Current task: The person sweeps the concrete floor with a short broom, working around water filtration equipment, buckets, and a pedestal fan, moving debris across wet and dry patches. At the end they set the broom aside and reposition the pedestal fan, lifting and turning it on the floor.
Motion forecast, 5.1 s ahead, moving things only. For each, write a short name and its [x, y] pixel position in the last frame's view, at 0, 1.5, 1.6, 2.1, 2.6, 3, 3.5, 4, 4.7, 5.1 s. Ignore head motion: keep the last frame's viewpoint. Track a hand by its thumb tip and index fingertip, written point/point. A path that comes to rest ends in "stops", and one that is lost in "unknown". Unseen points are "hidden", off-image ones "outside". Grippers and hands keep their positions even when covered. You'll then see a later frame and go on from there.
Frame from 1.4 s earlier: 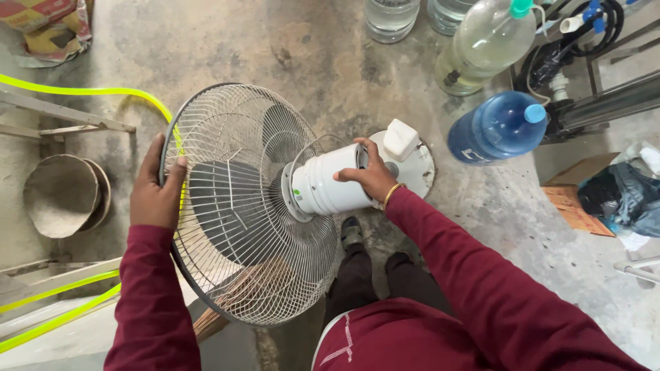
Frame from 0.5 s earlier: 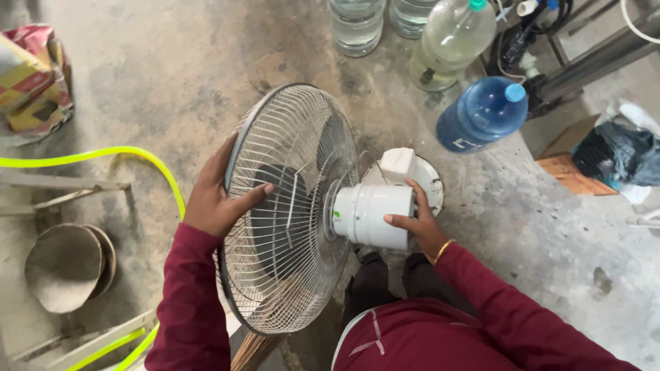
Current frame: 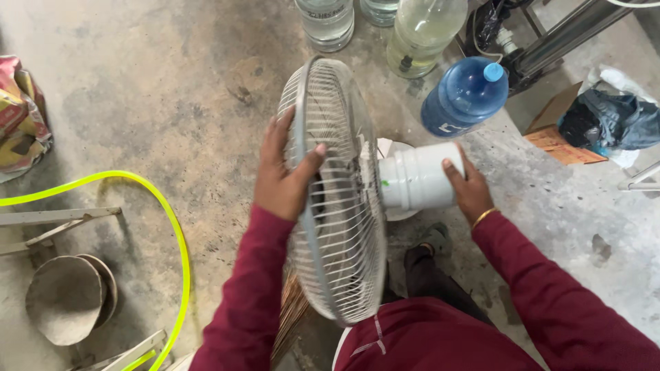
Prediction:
white pedestal fan: [353, 188] [426, 173] [434, 172] [508, 181] [549, 205] [592, 196] [626, 177] [645, 172] [612, 161] [606, 167]
left hand: [323, 151]/[293, 108] [454, 131]/[398, 77] [478, 139]/[420, 78] [609, 250]/[612, 153] [584, 273]/[570, 188] [616, 245]/[599, 165] [527, 220]/[509, 174] [425, 227]/[411, 204] [566, 160]/[585, 71] [606, 132]/outside
right hand: [446, 160]/[455, 140] [460, 93]/[450, 104] [477, 93]/[467, 109] [618, 119]/[595, 122] outside outside outside outside [655, 137]/outside [653, 137]/outside

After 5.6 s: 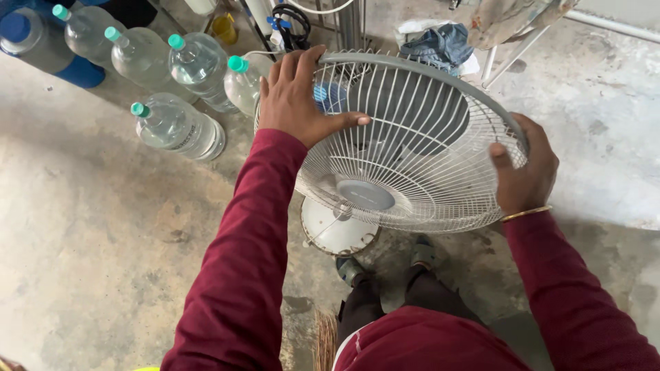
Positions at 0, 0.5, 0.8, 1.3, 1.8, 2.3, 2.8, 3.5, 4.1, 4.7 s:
white pedestal fan: [397, 146] [410, 139] [412, 139] [419, 139] [435, 143] [436, 129] [532, 64] [634, 105] [647, 84] [643, 87]
left hand: [364, 124]/[316, 50] [347, 111]/[311, 49] [349, 114]/[314, 52] [372, 126]/[333, 54] [392, 163]/[350, 82] [401, 162]/[376, 78] [487, 98]/[466, 1] [578, 120]/[575, 60] [559, 97]/[548, 35] [554, 101]/[545, 34]
right hand: [494, 140]/[511, 117] [555, 123]/[521, 134] [504, 89]/[487, 85] [450, 44]/[432, 69] [426, 94]/[447, 124] [451, 95]/[451, 129] [561, 46]/[571, 76] [636, 81]/[650, 100] [650, 36]/outside outside

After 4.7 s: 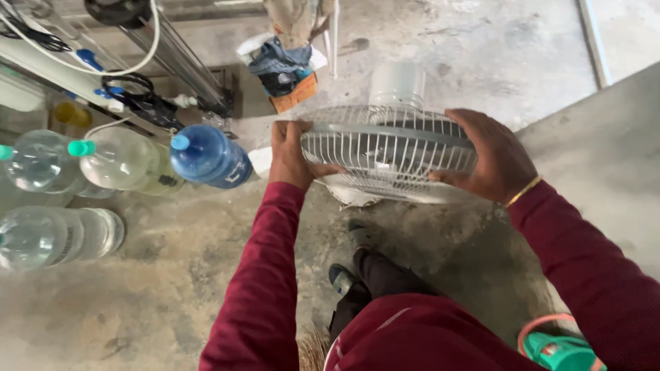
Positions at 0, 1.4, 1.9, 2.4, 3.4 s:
white pedestal fan: [390, 149] [448, 89] [438, 86] [477, 91] [545, 14]
left hand: [343, 172]/[306, 125] [365, 108]/[332, 70] [388, 107]/[337, 63] [455, 109]/[435, 52] outside
right hand: [432, 179]/[449, 112] [482, 94]/[503, 24] [479, 95]/[498, 23] [543, 110]/[573, 47] [630, 2]/outside

